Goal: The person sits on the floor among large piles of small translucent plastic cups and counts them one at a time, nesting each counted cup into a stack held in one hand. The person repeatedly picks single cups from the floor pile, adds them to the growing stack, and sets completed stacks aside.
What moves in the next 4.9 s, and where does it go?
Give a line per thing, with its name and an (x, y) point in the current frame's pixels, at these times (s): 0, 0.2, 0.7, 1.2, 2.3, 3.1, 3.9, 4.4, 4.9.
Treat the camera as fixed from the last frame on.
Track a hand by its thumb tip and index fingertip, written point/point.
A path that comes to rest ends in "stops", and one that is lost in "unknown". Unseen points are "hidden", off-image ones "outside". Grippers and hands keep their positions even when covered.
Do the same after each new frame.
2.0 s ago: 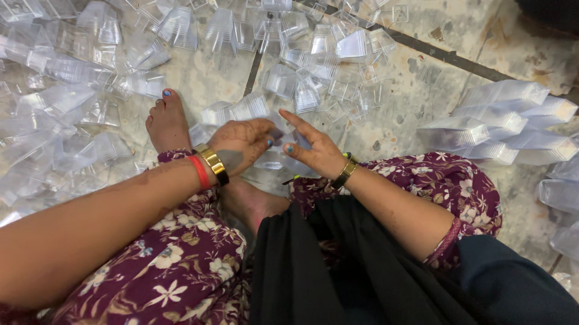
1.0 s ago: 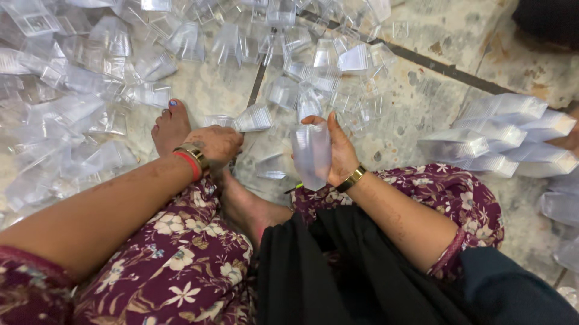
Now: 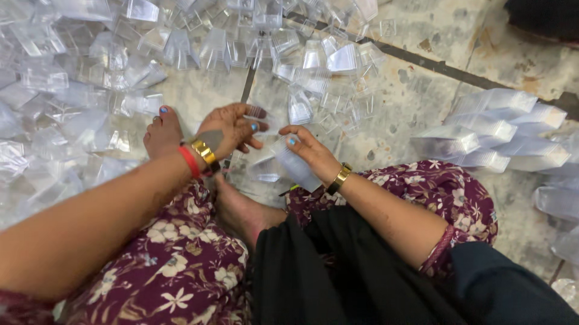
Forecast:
stack of translucent plastic cups: (298, 168) (294, 171) (289, 165) (275, 154) (227, 180) (225, 177) (288, 160) (285, 160) (290, 181)
small clear plastic cup: (263, 116) (267, 137) hidden hidden hidden hidden hidden hidden hidden
neon green pen: (293, 188) (293, 188) hidden hidden (317, 175) (322, 170) hidden hidden hidden
left hand: (257, 125)/(263, 117) (256, 139)/(265, 129) (266, 139)/(269, 120) (289, 175)/(256, 103) (186, 125)/(268, 122) (193, 129)/(263, 136) (268, 177)/(273, 125) (254, 164)/(252, 144) (253, 169)/(259, 155)
right hand: (291, 141)/(284, 133) (286, 150)/(282, 127) (307, 137)/(279, 124) (337, 148)/(302, 119) (305, 179)/(301, 171) (305, 188)/(303, 177) (290, 181)/(286, 152) (290, 190)/(293, 138) (303, 178)/(284, 144)

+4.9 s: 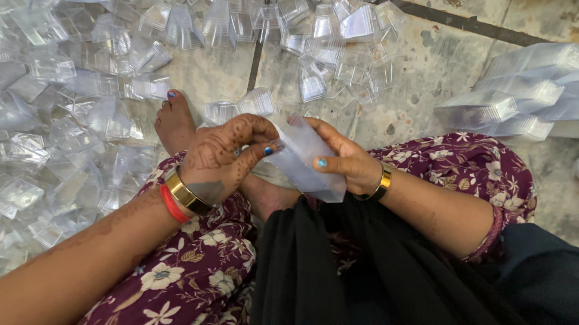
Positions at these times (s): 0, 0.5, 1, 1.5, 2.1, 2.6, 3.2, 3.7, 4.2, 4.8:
stack of translucent plastic cups: (306, 161) (313, 156) (312, 163) (313, 162) (303, 167) (303, 164) (301, 169) (283, 170) (261, 148) (287, 157)
small clear plastic cup: hidden (287, 123) (247, 172) (239, 196) (267, 116) (276, 122) (283, 146) hidden hidden hidden
left hand: (267, 150)/(271, 135) (261, 135)/(261, 117) (261, 134)/(266, 127) (272, 160)/(277, 148) (244, 83)/(248, 83) (267, 103)/(264, 104) (284, 124)/(281, 119) (229, 113)/(228, 108) (212, 65)/(216, 70) (272, 129)/(270, 127)
right hand: (319, 157)/(298, 122) (334, 136)/(298, 120) (322, 143)/(294, 126) (323, 139)/(293, 125) (305, 162)/(297, 121) (301, 166)/(295, 122) (303, 171)/(291, 125) (281, 153)/(266, 135) (243, 131)/(231, 114) (275, 125)/(274, 101)

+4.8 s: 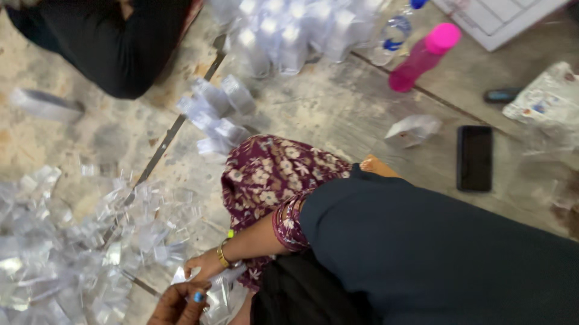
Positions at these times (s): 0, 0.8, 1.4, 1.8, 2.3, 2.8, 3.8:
stack of translucent plastic cups: (220, 287) (241, 297) (256, 284) (188, 261) (189, 244) (196, 252) (209, 268)
left hand: (192, 294)/(195, 292) (221, 263)/(234, 224) (154, 255)/(155, 256) (154, 284)/(141, 286) (214, 275)/(212, 259) (200, 297)/(199, 291) (179, 318)/(170, 312)
right hand: (178, 299)/(173, 285) (208, 307)/(214, 297) (218, 288)/(229, 287) (154, 245)/(160, 267) (168, 219)/(168, 236) (170, 230)/(174, 252) (179, 256)/(181, 260)

